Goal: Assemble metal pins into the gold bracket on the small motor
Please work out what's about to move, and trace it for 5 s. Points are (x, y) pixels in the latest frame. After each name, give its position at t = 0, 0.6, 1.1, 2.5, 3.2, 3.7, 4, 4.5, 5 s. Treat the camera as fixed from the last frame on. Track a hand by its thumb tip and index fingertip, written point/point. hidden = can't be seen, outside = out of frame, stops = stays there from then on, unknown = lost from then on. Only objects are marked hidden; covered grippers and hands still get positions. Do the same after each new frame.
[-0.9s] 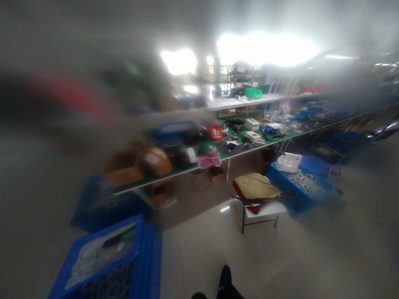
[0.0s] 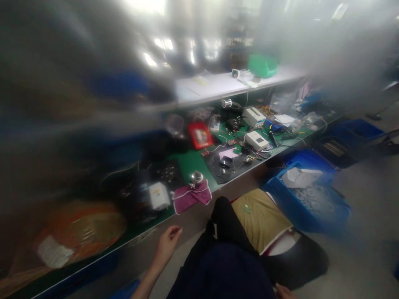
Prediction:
left hand: (183, 226)/(181, 229) (226, 173)/(226, 176) (242, 164)/(243, 164) (243, 163)/(243, 162) (243, 163)/(243, 163) (254, 168)/(256, 165) (257, 171)/(258, 168) (236, 170)/(235, 169) (242, 165)/(242, 163)

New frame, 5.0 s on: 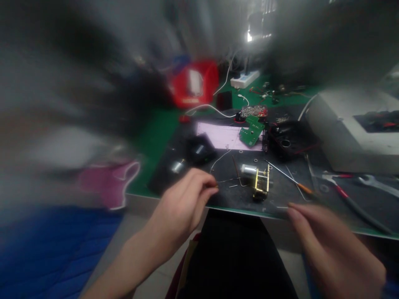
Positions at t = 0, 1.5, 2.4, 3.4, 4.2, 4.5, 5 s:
thin metal pin: (282, 207) (273, 187) hidden hidden hidden hidden hidden
left hand: (209, 191)/(214, 184) (264, 186)/(268, 183) (236, 170)/(248, 161) (251, 196)/(260, 166) (258, 190)/(261, 168) (257, 189)/(262, 167) (254, 201)/(259, 168)
right hand: (299, 218)/(293, 212) (286, 194)/(283, 192) (265, 197)/(271, 163) (270, 199)/(271, 169) (272, 195)/(268, 167) (270, 194)/(267, 166) (269, 198)/(267, 170)

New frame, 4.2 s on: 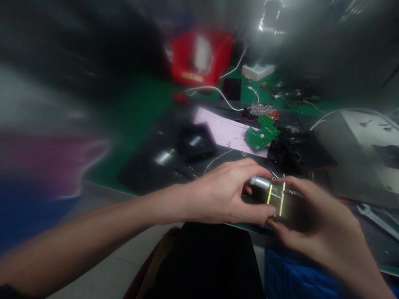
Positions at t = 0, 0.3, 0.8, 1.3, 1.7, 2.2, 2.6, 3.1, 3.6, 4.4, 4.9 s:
left hand: (276, 215)/(276, 184) (276, 215)/(279, 184) (261, 223)/(271, 182) (255, 224)/(267, 180) (257, 219)/(268, 185) (255, 217)/(269, 183) (258, 226)/(274, 184) (272, 225)/(279, 185) (272, 222)/(279, 185) (270, 221)/(277, 187) (269, 224)/(275, 183)
right hand: (279, 215)/(282, 183) (277, 213)/(282, 183) (273, 217)/(277, 185) (270, 218)/(276, 183) (269, 216)/(275, 184) (270, 217)/(275, 186) (271, 216)/(275, 184) (274, 220)/(281, 185) stops

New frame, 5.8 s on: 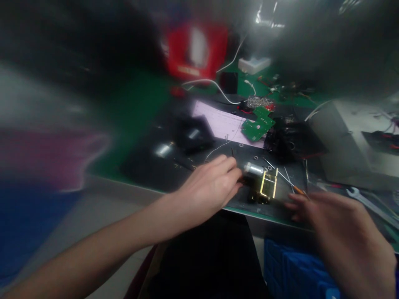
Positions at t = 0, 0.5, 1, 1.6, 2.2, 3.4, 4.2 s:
small motor with gold bracket: (262, 182) (273, 184) (270, 183) (274, 184) (272, 182) stops
thin metal pin: hidden (287, 198) (281, 192) (280, 192) stops
left hand: (241, 183)/(239, 182) (266, 194)/(274, 191) (270, 193)/(275, 192) (262, 190)/(286, 181) (270, 195)/(277, 190) (275, 192)/(280, 193) (275, 194)/(277, 196)
right hand: (305, 210)/(308, 196) (297, 206)/(293, 199) (289, 199)/(290, 195) (286, 199)/(288, 194) (285, 201)/(291, 199) (285, 199)/(288, 198) (284, 199)/(283, 196)

